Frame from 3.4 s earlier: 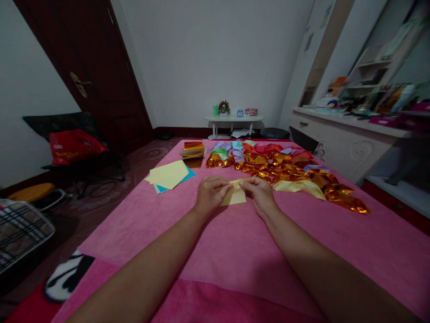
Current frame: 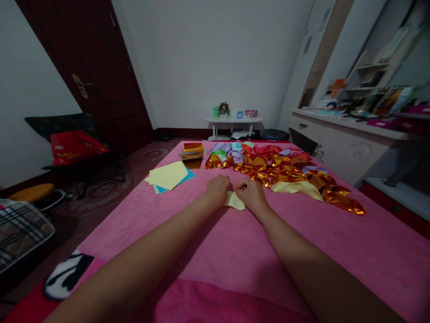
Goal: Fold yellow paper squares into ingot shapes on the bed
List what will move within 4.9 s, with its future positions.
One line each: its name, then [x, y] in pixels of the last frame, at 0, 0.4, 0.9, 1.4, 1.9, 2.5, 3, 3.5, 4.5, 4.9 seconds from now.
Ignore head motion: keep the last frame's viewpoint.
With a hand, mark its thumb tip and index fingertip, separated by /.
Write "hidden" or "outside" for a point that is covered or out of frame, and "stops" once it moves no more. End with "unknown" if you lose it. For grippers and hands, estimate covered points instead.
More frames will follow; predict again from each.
yellow paper sheet: [235, 201] [232, 201] [230, 192] [229, 197] [221, 182] [230, 201] [236, 185] [227, 205] [233, 188] [235, 186]
left hand: [230, 189]/[228, 185] [230, 188]/[222, 184] [223, 185]/[221, 189] [220, 181]/[221, 185] [205, 173]/[204, 183] [231, 181]/[224, 185] [197, 164]/[197, 181] [230, 184]/[233, 190] [216, 179]/[216, 176] [221, 179]/[222, 176]
right hand: [239, 190]/[238, 192] [238, 190]/[237, 191] [242, 181]/[242, 182] [230, 184]/[230, 188] unknown

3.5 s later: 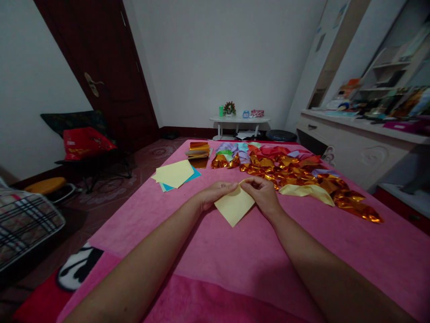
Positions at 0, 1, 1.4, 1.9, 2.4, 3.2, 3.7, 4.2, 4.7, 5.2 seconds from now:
yellow paper sheet: [234, 205] [241, 188] [242, 187] [244, 188] [240, 191] [242, 190] [242, 190] [242, 191] [242, 194] [242, 199]
left hand: [239, 185]/[241, 191] [224, 179]/[223, 176] [229, 179]/[229, 176] [242, 192]/[243, 175] [236, 182]/[236, 178] [227, 180]/[226, 178] [227, 182]/[227, 180] [229, 183]/[229, 181] [234, 184]/[232, 183] [237, 189]/[235, 191]
right hand: [242, 184]/[243, 184] [254, 177]/[256, 176] [254, 177]/[255, 175] [251, 179]/[251, 176] [249, 177]/[248, 174] [253, 177]/[254, 178] [252, 178]/[254, 178] [250, 180]/[251, 181] [248, 180]/[249, 181] [247, 182]/[247, 182]

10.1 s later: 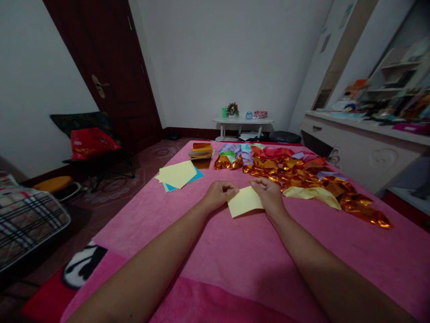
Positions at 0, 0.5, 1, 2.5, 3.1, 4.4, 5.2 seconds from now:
yellow paper sheet: [245, 201] [243, 200] [242, 200] [243, 206] [243, 207] [240, 201] [241, 193]
left hand: [240, 190]/[238, 195] [238, 185]/[233, 191] [238, 185]/[233, 192] [240, 192]/[236, 197] [240, 193]/[237, 198] [232, 187]/[231, 191] [230, 181]/[223, 187]
right hand: [250, 183]/[251, 184] [250, 184]/[250, 185] [247, 185]/[247, 187] [244, 190]/[243, 192] [244, 189]/[243, 190] [245, 188]/[245, 190] [254, 181]/[254, 187]

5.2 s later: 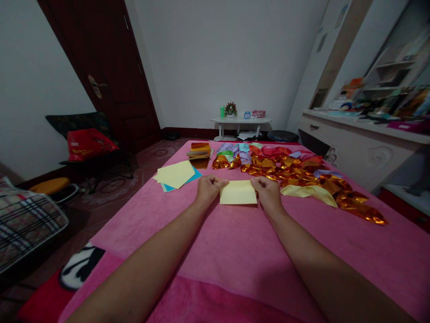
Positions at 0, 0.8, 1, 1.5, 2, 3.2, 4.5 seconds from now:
yellow paper sheet: [239, 192] [237, 191] [236, 189] [231, 186] [231, 183] [237, 180] [236, 179]
left hand: [228, 180]/[221, 186] [225, 178]/[221, 185] [223, 176]/[219, 185] [219, 173]/[217, 180] [218, 172]/[216, 180] [233, 183]/[232, 184] [230, 189]/[232, 182]
right hand: [251, 180]/[252, 186] [251, 179]/[250, 183] [251, 179]/[249, 178] [249, 185]/[241, 181] [245, 190]/[237, 179] [241, 186]/[243, 187] [245, 186]/[242, 182]

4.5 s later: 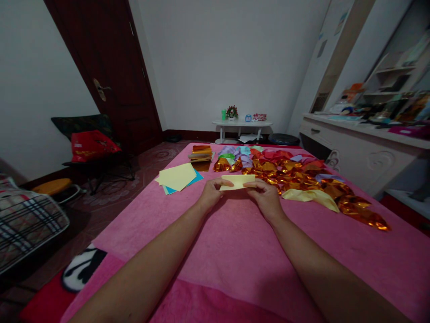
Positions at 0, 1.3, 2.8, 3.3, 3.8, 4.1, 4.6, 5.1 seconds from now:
yellow paper sheet: [238, 182] [240, 183] [239, 193] [240, 197] [240, 196] [239, 208] [243, 202] [244, 197]
left hand: [231, 192]/[233, 185] [224, 175]/[231, 175] [237, 191]/[235, 179] [234, 187]/[234, 184] [232, 184]/[232, 187] [240, 192]/[237, 198] [236, 188]/[229, 197] [233, 183]/[221, 194]
right hand: [246, 189]/[244, 186] [250, 185]/[247, 182] [246, 187]/[246, 177] [248, 186]/[248, 187] [250, 183]/[248, 189] [243, 190]/[246, 196] [250, 185]/[251, 193] [256, 180]/[260, 192]

